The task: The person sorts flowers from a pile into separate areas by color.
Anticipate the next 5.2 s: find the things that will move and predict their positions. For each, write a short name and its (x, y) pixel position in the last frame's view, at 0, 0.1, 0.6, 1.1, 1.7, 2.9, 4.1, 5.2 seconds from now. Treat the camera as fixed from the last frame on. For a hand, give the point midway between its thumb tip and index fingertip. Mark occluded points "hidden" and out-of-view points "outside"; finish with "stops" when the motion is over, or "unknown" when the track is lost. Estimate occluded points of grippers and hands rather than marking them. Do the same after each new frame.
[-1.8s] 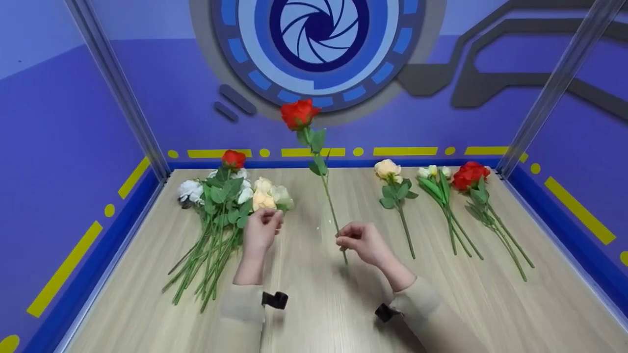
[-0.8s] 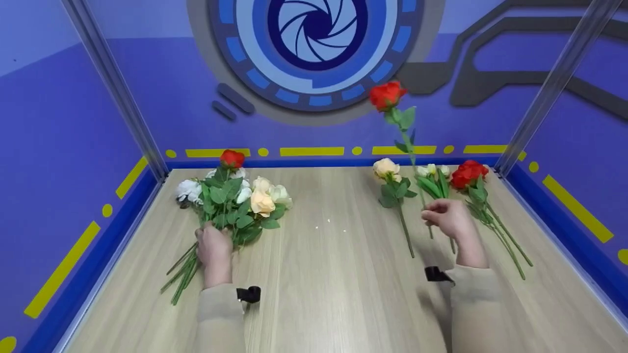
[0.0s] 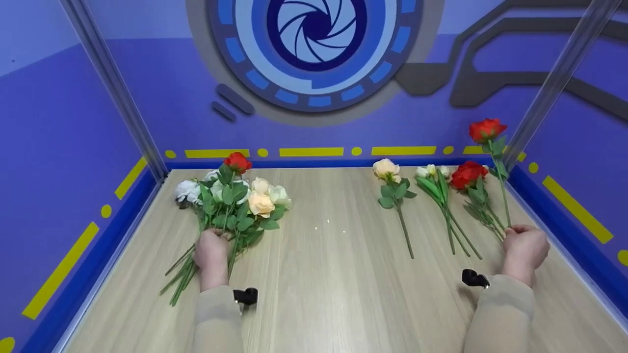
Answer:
red rose: (501, 178) (501, 184) (500, 197) (507, 206) stops
red rose with broad leaves: (227, 208) (227, 208) (228, 208) (229, 208) (230, 206) (250, 182) (309, 192) (418, 152)
left hand: (227, 238) (228, 238) (228, 236) (227, 235) (228, 234) (260, 210) (307, 225) (243, 248)
right hand: (512, 232) (513, 235) (522, 246) (521, 250) (522, 249) (430, 201) (324, 258) (420, 216)

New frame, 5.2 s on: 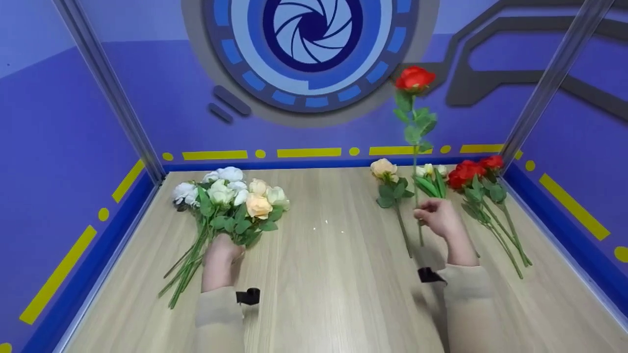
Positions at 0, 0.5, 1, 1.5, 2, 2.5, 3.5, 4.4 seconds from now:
red rose with broad leaves: (415, 152) (483, 166) (499, 187) (500, 196) (497, 204) stops
peach rose: (238, 233) (238, 233) (236, 235) (236, 233) (234, 227) (238, 217) (285, 208) (320, 210)
left hand: (241, 250) (233, 252) (232, 257) (231, 258) (233, 246) (244, 231) (292, 224) (300, 228)
right hand: (418, 215) (483, 222) (514, 234) (519, 242) (518, 251) (516, 233) (367, 220) (329, 257)

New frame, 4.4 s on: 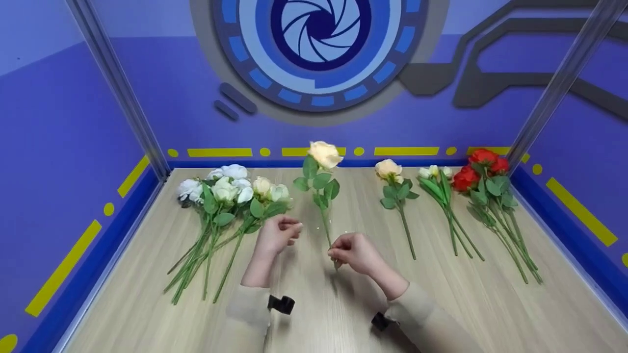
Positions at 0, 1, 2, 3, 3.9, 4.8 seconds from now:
peach rose: (325, 210) (384, 210) stops
cream rose with bare stem: (242, 232) (242, 232) (244, 230) (268, 208) (312, 208) (379, 194)
left hand: (303, 227) (245, 252) (239, 254) (273, 224) (322, 227) (244, 224)
right hand: (332, 257) (391, 247) (395, 253) (379, 243) (323, 260) (387, 232)

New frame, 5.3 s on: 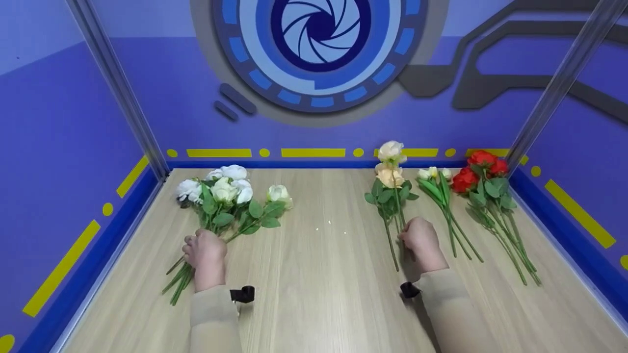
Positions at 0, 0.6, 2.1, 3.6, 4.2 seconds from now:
pale green rose: (214, 227) (214, 230) (268, 208) (343, 211) (346, 216)
left hand: (213, 242) (217, 250) (275, 220) (236, 239) (234, 246)
right hand: (406, 241) (407, 247) (373, 235) (348, 250) (353, 250)

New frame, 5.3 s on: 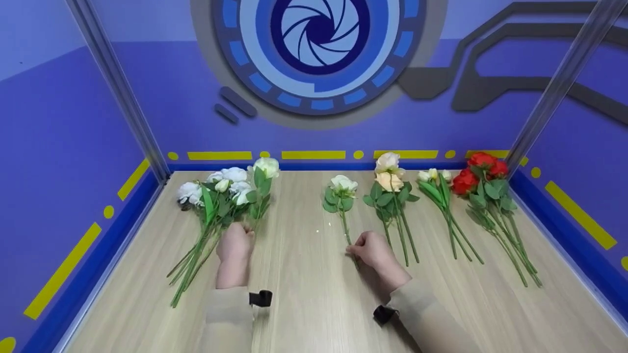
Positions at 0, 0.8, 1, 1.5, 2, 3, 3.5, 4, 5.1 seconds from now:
pale green long-stemmed rose: (252, 224) (302, 222) (308, 224) (329, 209) (356, 208) (360, 217) stops
white tulip: (206, 227) (206, 227) (206, 227) (206, 227) (206, 227) (214, 225) (234, 207) (266, 199) (323, 201)
left hand: (256, 237) (307, 222) (312, 222) (272, 218) (211, 236) (220, 241) (241, 226) (275, 220) (318, 224)
right hand: (354, 253) (317, 268) (316, 267) (337, 247) (362, 239) (365, 245) (365, 242) (349, 242) (334, 244)

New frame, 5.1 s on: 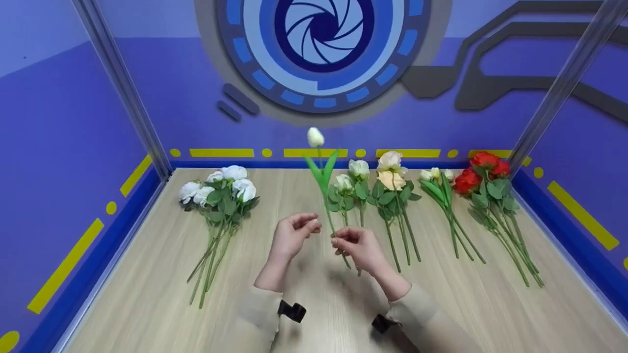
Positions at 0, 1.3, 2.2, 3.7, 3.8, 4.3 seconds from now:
white tulip: (326, 199) (445, 205) (449, 208) stops
white rose with dark leaves: (222, 228) (222, 228) (222, 227) (279, 204) (285, 206) (301, 208)
left hand: (320, 222) (219, 248) (220, 244) (283, 218) (290, 219) (310, 223)
right hand: (336, 241) (454, 227) (460, 241) (374, 224) (360, 231) (313, 250)

